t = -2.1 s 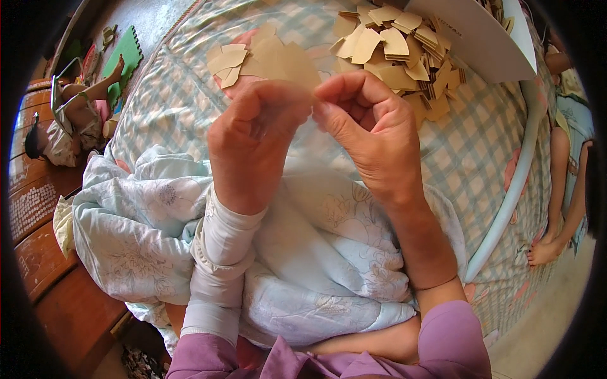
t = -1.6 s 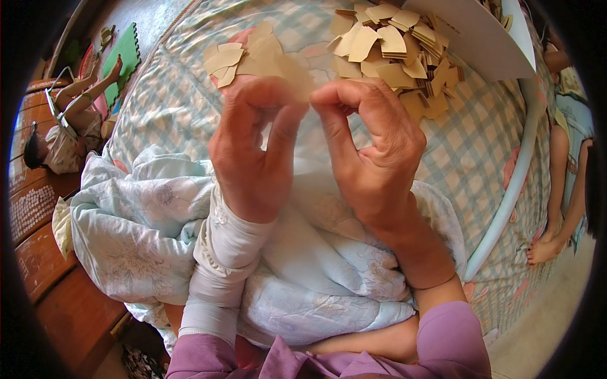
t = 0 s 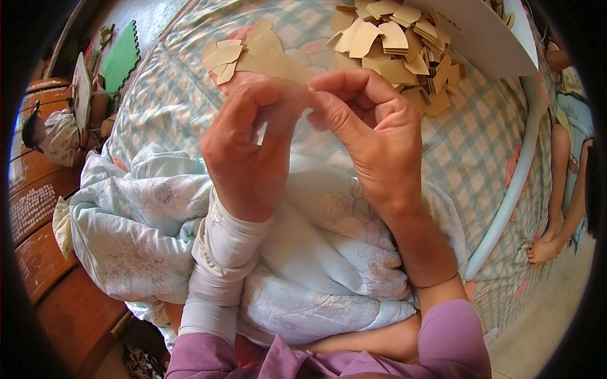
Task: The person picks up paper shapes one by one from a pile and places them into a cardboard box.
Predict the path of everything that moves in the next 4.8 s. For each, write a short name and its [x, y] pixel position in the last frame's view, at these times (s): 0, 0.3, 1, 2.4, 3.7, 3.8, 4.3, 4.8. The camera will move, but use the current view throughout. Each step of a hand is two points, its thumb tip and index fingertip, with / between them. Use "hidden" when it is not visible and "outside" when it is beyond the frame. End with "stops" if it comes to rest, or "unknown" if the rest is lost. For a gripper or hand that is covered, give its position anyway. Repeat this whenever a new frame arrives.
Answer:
tan paper shape: [290, 72] [291, 74] [294, 81] [418, 36] stops
tan paper shape: hidden hidden hidden [272, 78] [303, 61] [300, 66] [278, 76] [292, 63]
left hand: [293, 101]/[289, 96] [290, 104]/[282, 96] [285, 105]/[283, 98] [249, 79]/[249, 70] [297, 103]/[292, 87] [293, 100]/[288, 94] [280, 115]/[274, 104] [285, 104]/[282, 96]
right hand: [320, 92]/[317, 85] [317, 104]/[320, 88] [320, 101]/[322, 89] [335, 101]/[329, 85] [319, 98]/[315, 85] [316, 101]/[315, 86] [302, 117]/[305, 106] [314, 99]/[318, 92]

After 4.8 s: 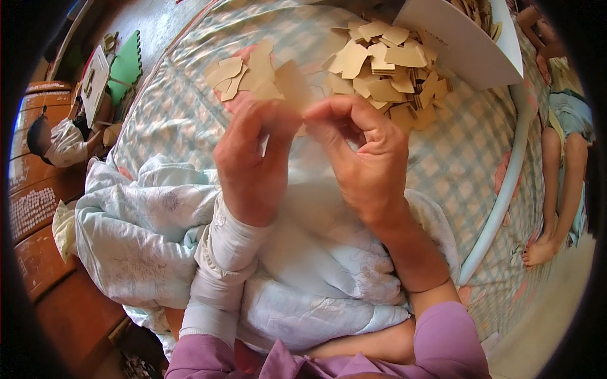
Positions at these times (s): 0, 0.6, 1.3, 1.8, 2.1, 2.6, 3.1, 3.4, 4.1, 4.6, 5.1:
tan paper shape: [291, 85] [296, 108] [297, 90] [299, 89] [296, 98] [297, 100] [302, 124] hidden hidden hidden hidden
tan paper shape: hidden hidden hidden hidden hidden hidden hidden hidden [294, 108] [296, 89] [302, 91]
left hand: [285, 122]/[282, 116] [281, 118]/[282, 115] [295, 122]/[289, 110] [295, 122]/[291, 112] [290, 120]/[285, 117] [290, 123]/[282, 116] [267, 109]/[274, 102] [292, 138]/[295, 109] [271, 103]/[260, 83] [286, 116]/[277, 99] [282, 106]/[285, 106]
right hand: [312, 119]/[315, 112] [315, 118]/[318, 111] [317, 117]/[318, 111] [313, 120]/[315, 110] [312, 123]/[316, 114] [320, 117]/[320, 113] [321, 116]/[315, 113] [460, 72]/[461, 52] [317, 123]/[323, 120] [319, 110]/[321, 103] [313, 125]/[320, 115]

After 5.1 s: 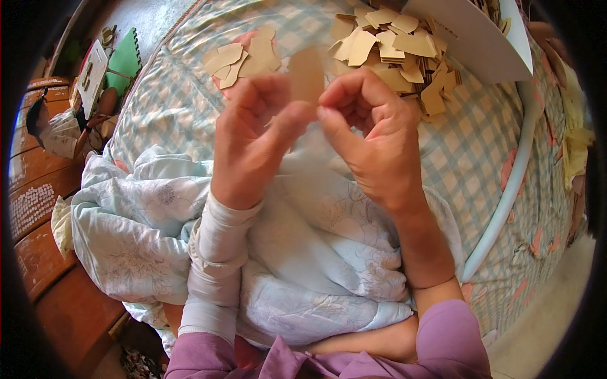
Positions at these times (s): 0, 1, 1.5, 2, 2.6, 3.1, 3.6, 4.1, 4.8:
tan paper shape: [306, 75] [298, 71] [297, 76] [303, 77] [298, 76] [297, 76] [358, 56] [418, 45] [414, 65]
left hand: [285, 91]/[288, 91] [299, 107]/[296, 94] [301, 109]/[293, 93] [300, 110]/[293, 95] [297, 114]/[288, 103] [295, 110]/[291, 96] [258, 86]/[257, 80] [287, 116]/[273, 87] [278, 103]/[283, 76]
right hand: [317, 111]/[325, 100] [323, 106]/[317, 94] [324, 105]/[328, 95] [322, 105]/[324, 94] [324, 108]/[324, 99] [323, 110]/[322, 93] [366, 83]/[371, 70] [431, 56]/[430, 40] [318, 118]/[301, 106]

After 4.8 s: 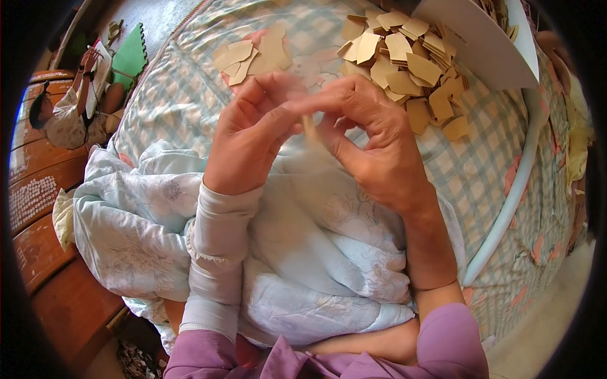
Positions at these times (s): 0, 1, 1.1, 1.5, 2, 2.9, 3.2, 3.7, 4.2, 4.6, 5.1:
tan paper shape: [308, 123] [307, 75] [309, 76] [310, 67] [312, 75] hidden hidden hidden hidden hidden hidden
tan paper shape: hidden hidden hidden hidden hidden hidden hidden [291, 112] [309, 73] stops
left hand: [288, 102]/[293, 76] [304, 110]/[298, 97] [306, 111]/[300, 98] [304, 113]/[299, 97] [307, 110]/[298, 97] [269, 81]/[253, 70] [269, 104]/[262, 91] [298, 118]/[296, 99] [317, 114]/[312, 88] [310, 110]/[304, 91] [306, 111]/[297, 98]
right hand: [327, 119]/[311, 106] [332, 106]/[331, 94] [337, 106]/[335, 97] [329, 106]/[331, 99] [330, 106]/[336, 100] [451, 62]/[452, 47] [383, 86]/[374, 72] [323, 114]/[319, 95] [336, 96]/[340, 88] [331, 107]/[328, 92] [330, 109]/[332, 100]

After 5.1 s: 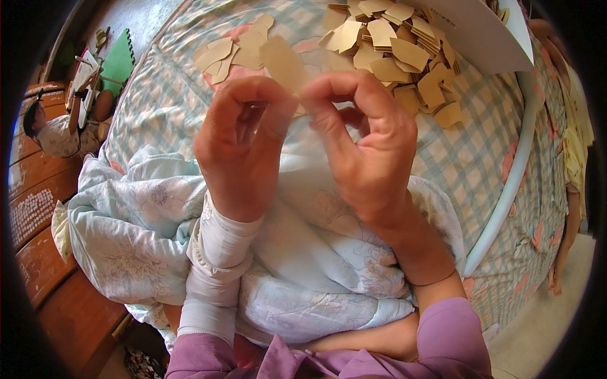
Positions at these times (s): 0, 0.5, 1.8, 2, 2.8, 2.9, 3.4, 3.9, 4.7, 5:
tan paper shape: [284, 64] [286, 73] [299, 97] [393, 40] [419, 45] stops
tan paper shape: hidden hidden hidden hidden [288, 99] [291, 100] [291, 62] [282, 65] [287, 65] [283, 75]
left hand: [286, 106]/[275, 93] [284, 107]/[279, 92] [278, 101]/[275, 94] [272, 90]/[264, 76] [279, 105]/[283, 91] [278, 105]/[280, 90] [289, 112]/[281, 79] [286, 107]/[281, 92] [292, 110]/[283, 90] [280, 105]/[274, 93]
right hand: [311, 102]/[312, 92] [311, 103]/[312, 94] [317, 99]/[315, 86] [423, 49]/[424, 29] [312, 94]/[307, 81] [313, 93]/[306, 83] [313, 91]/[309, 81] [310, 100]/[310, 84] [316, 102]/[317, 90] [314, 105]/[314, 93]

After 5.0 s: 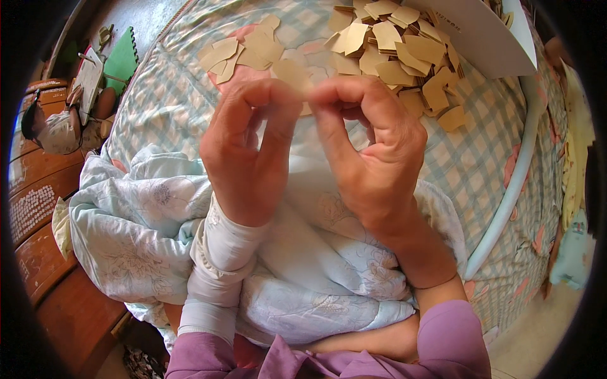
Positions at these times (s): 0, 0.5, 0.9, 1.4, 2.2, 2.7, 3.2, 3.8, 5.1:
tan paper shape: [291, 76] [293, 71] [307, 97] [427, 49] stops
tan paper shape: hidden hidden hidden hidden [317, 91] [294, 71] [314, 68] [290, 67] [295, 61]
left hand: [287, 105]/[282, 94] [295, 110]/[286, 93] [293, 108]/[293, 99] [296, 117]/[303, 102] [255, 72]/[246, 64] [277, 93]/[276, 78] [277, 94]/[261, 66] [275, 92]/[279, 76] [289, 105]/[283, 93]
right hand: [322, 106]/[322, 95] [316, 105]/[318, 93] [324, 100]/[326, 92] [467, 56]/[468, 32] [335, 78]/[334, 87] [318, 103]/[314, 91] [326, 81]/[324, 86] [307, 111]/[306, 97] [316, 103]/[319, 92]

